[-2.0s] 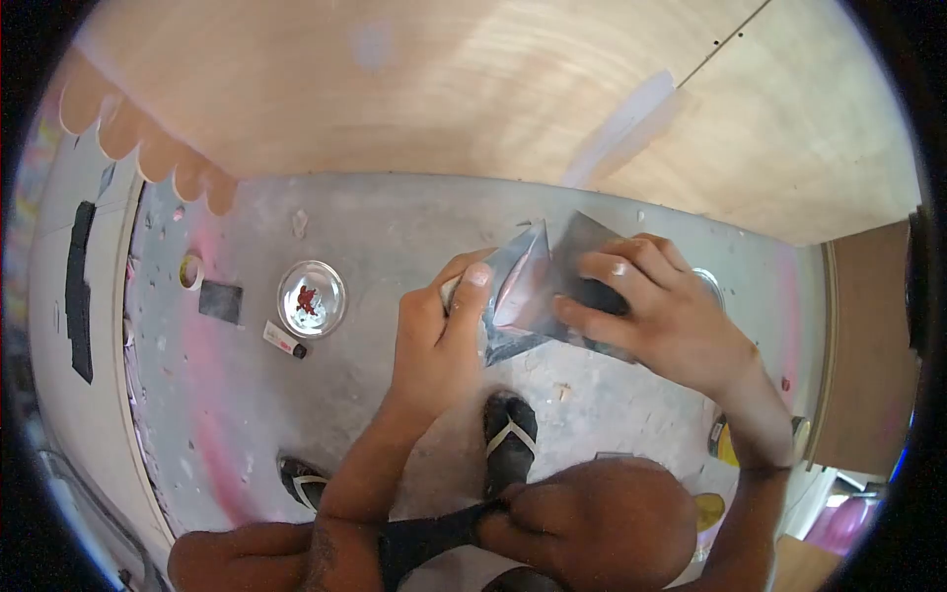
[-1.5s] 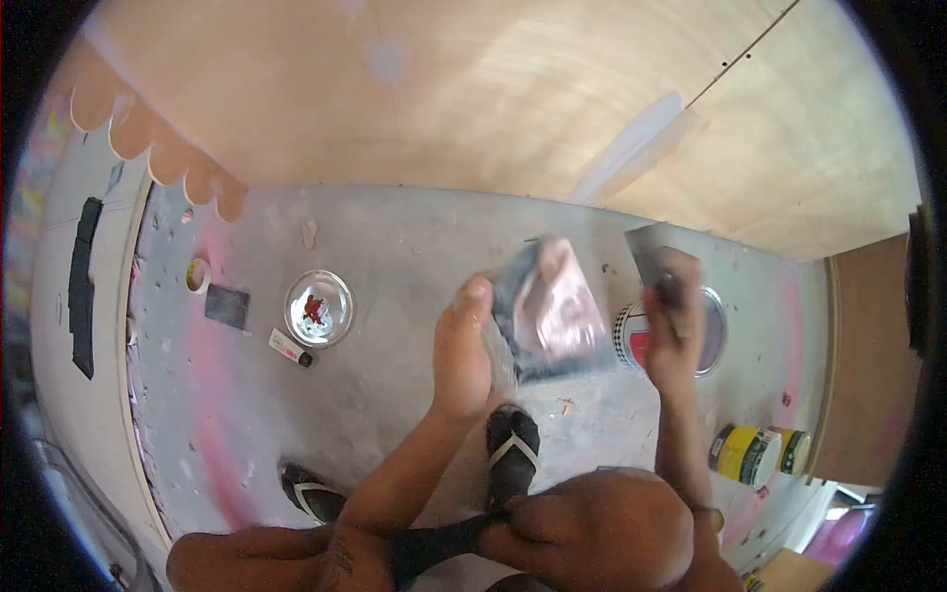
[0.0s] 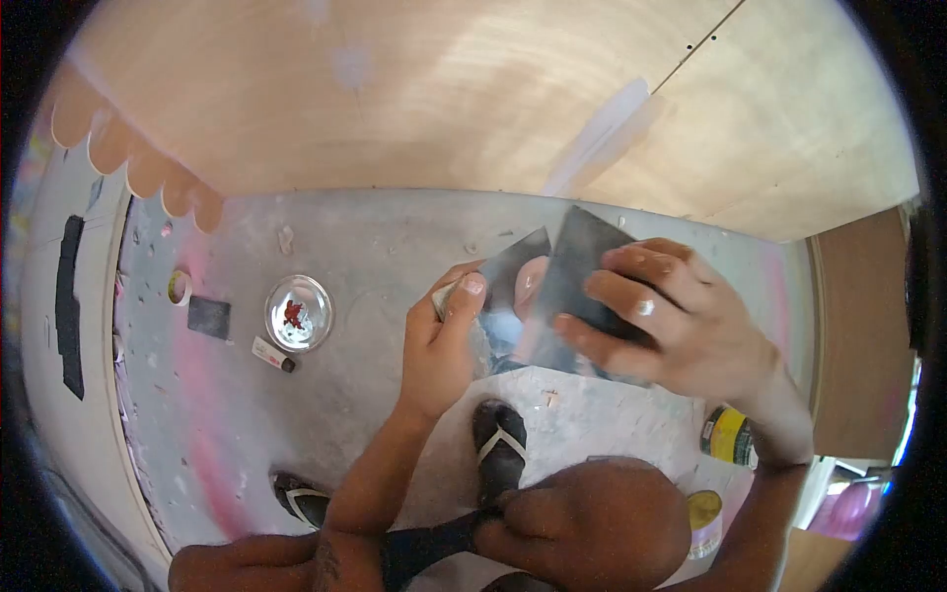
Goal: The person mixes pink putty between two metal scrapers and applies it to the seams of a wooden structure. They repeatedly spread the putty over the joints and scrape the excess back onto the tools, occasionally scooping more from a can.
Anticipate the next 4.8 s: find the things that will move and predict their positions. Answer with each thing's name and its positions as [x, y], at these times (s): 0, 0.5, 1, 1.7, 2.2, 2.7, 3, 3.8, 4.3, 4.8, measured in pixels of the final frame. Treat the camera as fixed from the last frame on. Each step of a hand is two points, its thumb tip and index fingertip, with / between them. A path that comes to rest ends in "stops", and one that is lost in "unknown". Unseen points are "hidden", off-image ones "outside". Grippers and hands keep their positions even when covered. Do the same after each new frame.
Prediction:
metal putty scraper: [506, 293] [496, 300] [531, 323] [514, 264] [519, 305] [562, 326] [563, 326] [542, 285] [522, 304] [525, 307]
metal putty scraper: [589, 296] [563, 294] [576, 315] [578, 282] [589, 343] [588, 293] [581, 284] [577, 299] [763, 112] outside
left hand: [471, 276]/[495, 268] [469, 280]/[495, 278] [462, 284]/[511, 274] [488, 284]/[503, 247] [462, 272]/[509, 268] [495, 282]/[525, 270] [503, 295]/[525, 276] [525, 326]/[547, 261] [491, 338]/[538, 294] [494, 336]/[538, 301]
right hand: [616, 340]/[585, 325] [602, 338]/[567, 317] [561, 343]/[562, 309] [604, 284]/[592, 270] [578, 379]/[593, 324] [564, 298]/[570, 258] [609, 248]/[559, 257] [602, 301]/[579, 308] [759, 137]/[760, 100] [744, 27]/outside

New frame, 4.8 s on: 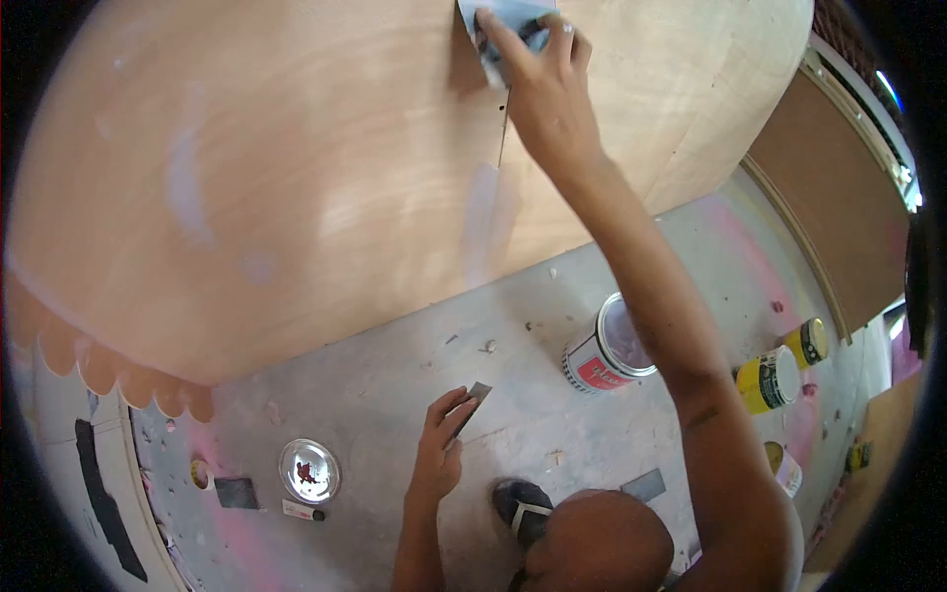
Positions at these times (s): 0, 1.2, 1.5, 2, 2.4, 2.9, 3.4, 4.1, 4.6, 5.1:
metal putty scraper: [468, 411] [463, 413] [474, 422] [452, 413] [442, 406] [439, 404] [487, 420] [469, 414] [450, 400] [480, 412]
metal putty scraper: [500, 30] [503, 394] [556, 39] [487, 105] [484, 195] [500, 431] [507, 313] [509, 200] [520, 416] [536, 10]
left hand: [455, 443]/[474, 403] [417, 402]/[454, 382] [417, 418]/[449, 393] [407, 407]/[433, 394] [402, 403]/[424, 392] [414, 400]/[442, 380] [430, 416]/[459, 397] [422, 408]/[443, 395] [420, 396]/[448, 370] [425, 407]/[455, 391]
right hand: [526, 61]/[490, 16] [512, 426]/[493, 396] [592, 64]/[538, 10] [506, 128]/[472, 90] [495, 216]/[469, 188] [502, 429]/[468, 404] outside [521, 229]/[502, 187] [513, 450]/[499, 412] outside

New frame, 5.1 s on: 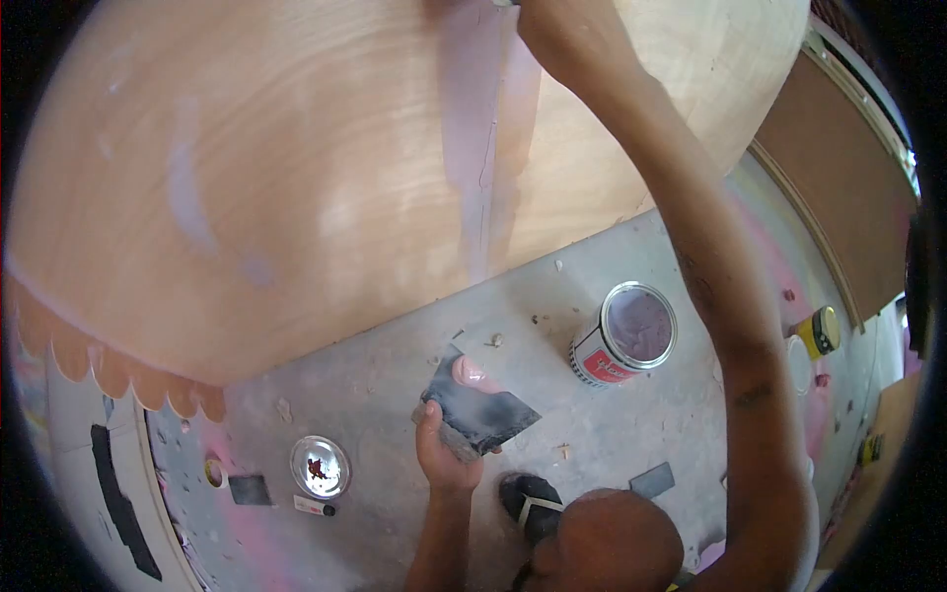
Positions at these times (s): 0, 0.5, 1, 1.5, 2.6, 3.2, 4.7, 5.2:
metal putty scraper: [476, 406] [451, 402] [448, 405] [441, 420] [482, 421] [475, 404] [431, 403] [431, 434]
metal putty scraper: [506, 3] [479, 174] [498, 395] [528, 439] outside outside [521, 488] [516, 446]
left hand: [422, 401]/[453, 385] [409, 398]/[432, 386] [416, 400]/[442, 380] [399, 418]/[421, 391] [474, 433]/[474, 401] [451, 411]/[459, 390] [393, 410]/[432, 383] [369, 429]/[398, 387]
right hand: outside [488, 196]/[462, 165] [508, 418]/[479, 403] [514, 390]/[493, 399] outside outside [531, 488]/[464, 487] [533, 391]/[494, 380]

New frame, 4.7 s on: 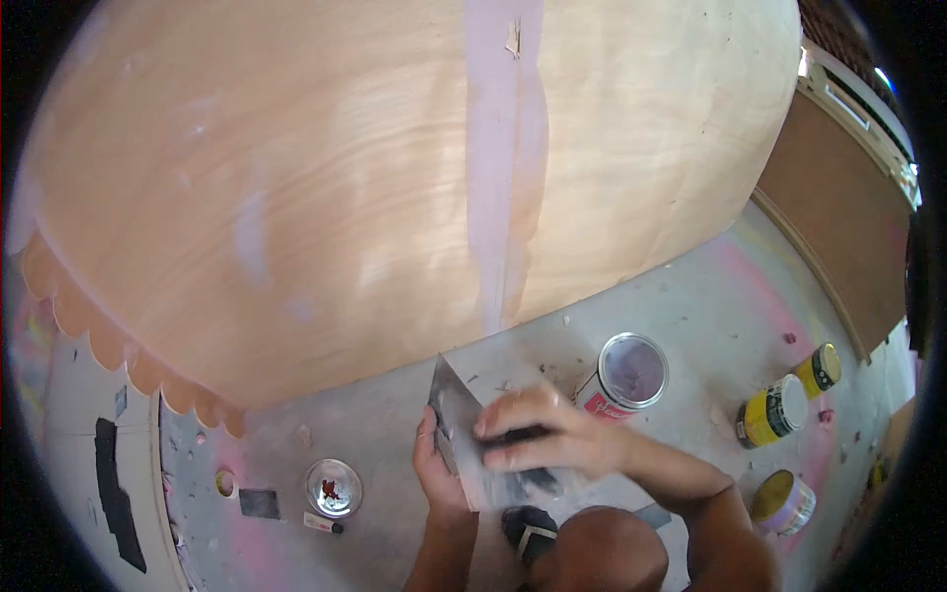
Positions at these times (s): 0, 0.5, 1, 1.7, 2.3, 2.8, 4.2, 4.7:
metal putty scraper: [448, 414] [447, 437] [421, 420] [490, 429] [484, 427] [404, 395] [469, 423] [465, 423]
metal putty scraper: [511, 459] [511, 443] [506, 423] [509, 232] [504, 91] [487, 437] [493, 129] [500, 316]
left hand: [418, 418]/[450, 400] [399, 429]/[424, 400] [376, 442]/[388, 417] [472, 436]/[478, 418] [465, 427]/[471, 414] [422, 421]/[427, 392] [431, 417]/[447, 404] [432, 419]/[453, 404]
right hand: [519, 464]/[471, 453] [524, 399]/[497, 392] [517, 422]/[512, 414] outside [528, 123]/[505, 78] [503, 470]/[479, 439] [517, 155]/[494, 113] [525, 345]/[492, 301]

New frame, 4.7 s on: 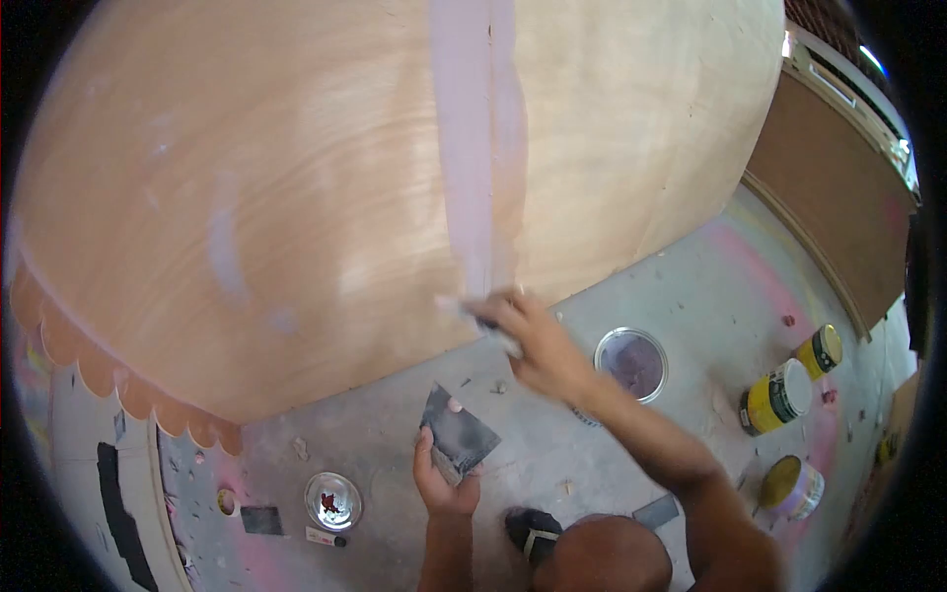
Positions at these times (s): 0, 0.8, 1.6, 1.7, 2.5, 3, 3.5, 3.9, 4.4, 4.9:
metal putty scraper: [457, 434] [440, 433] [484, 433] [483, 431] [427, 434] [477, 442] [462, 432] [455, 432] [474, 448] [488, 439]
metal putty scraper: [485, 321] [494, 401] outside outside [485, 457] [474, 281] [464, 149] [480, 327] [512, 236] [510, 15]
left hand: [423, 432]/[443, 415] [426, 458]/[419, 426] [468, 438]/[471, 420] [467, 435]/[470, 420] [449, 468]/[425, 430] [438, 440]/[451, 421] [423, 429]/[436, 417] [419, 425]/[440, 413] [425, 447]/[445, 419] [465, 439]/[475, 425]
right hand: [514, 350]/[476, 306] [505, 401]/[500, 401] outside [486, 15]/outside [488, 465]/[450, 441] outside [485, 173]/[463, 132] [496, 346]/[478, 322] [548, 255]/[503, 220] [549, 24]/outside

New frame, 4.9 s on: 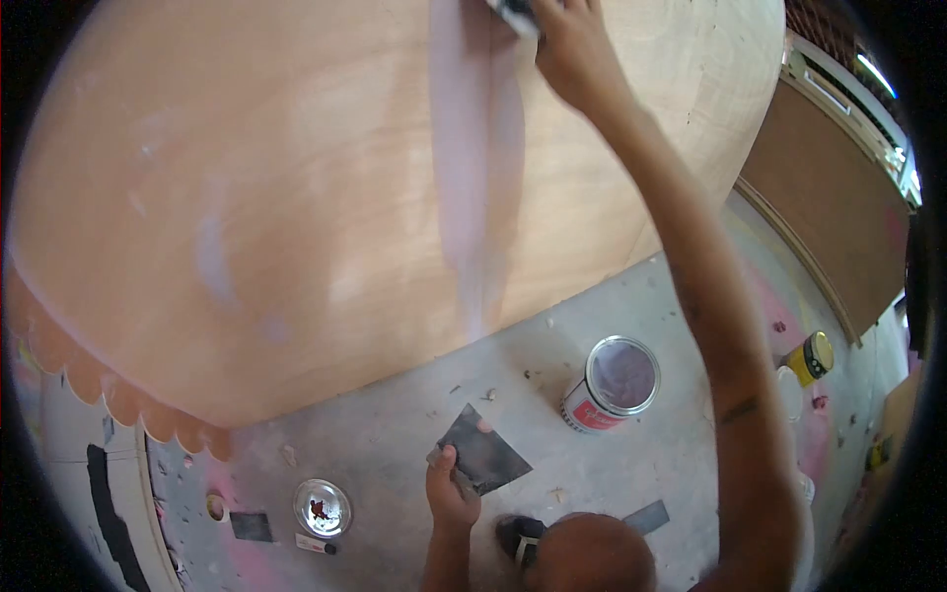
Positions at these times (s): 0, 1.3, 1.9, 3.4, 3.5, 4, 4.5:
metal putty scraper: [479, 453] [461, 455] [458, 451] [445, 460] [440, 458] [432, 453] [338, 489]
metal putty scraper: [513, 13] [517, 88] [515, 372] outside outside outside [363, 536]
left hand: [455, 453]/[465, 438] [422, 451]/[442, 436] [422, 447]/[443, 432] [425, 467]/[431, 445] [420, 464]/[429, 443] [401, 455]/[414, 437] [303, 483]/[330, 455]
right hand: [554, 24]/outside [563, 117]/[532, 75] [534, 406]/[502, 366] outside outside outside [392, 564]/[340, 554]

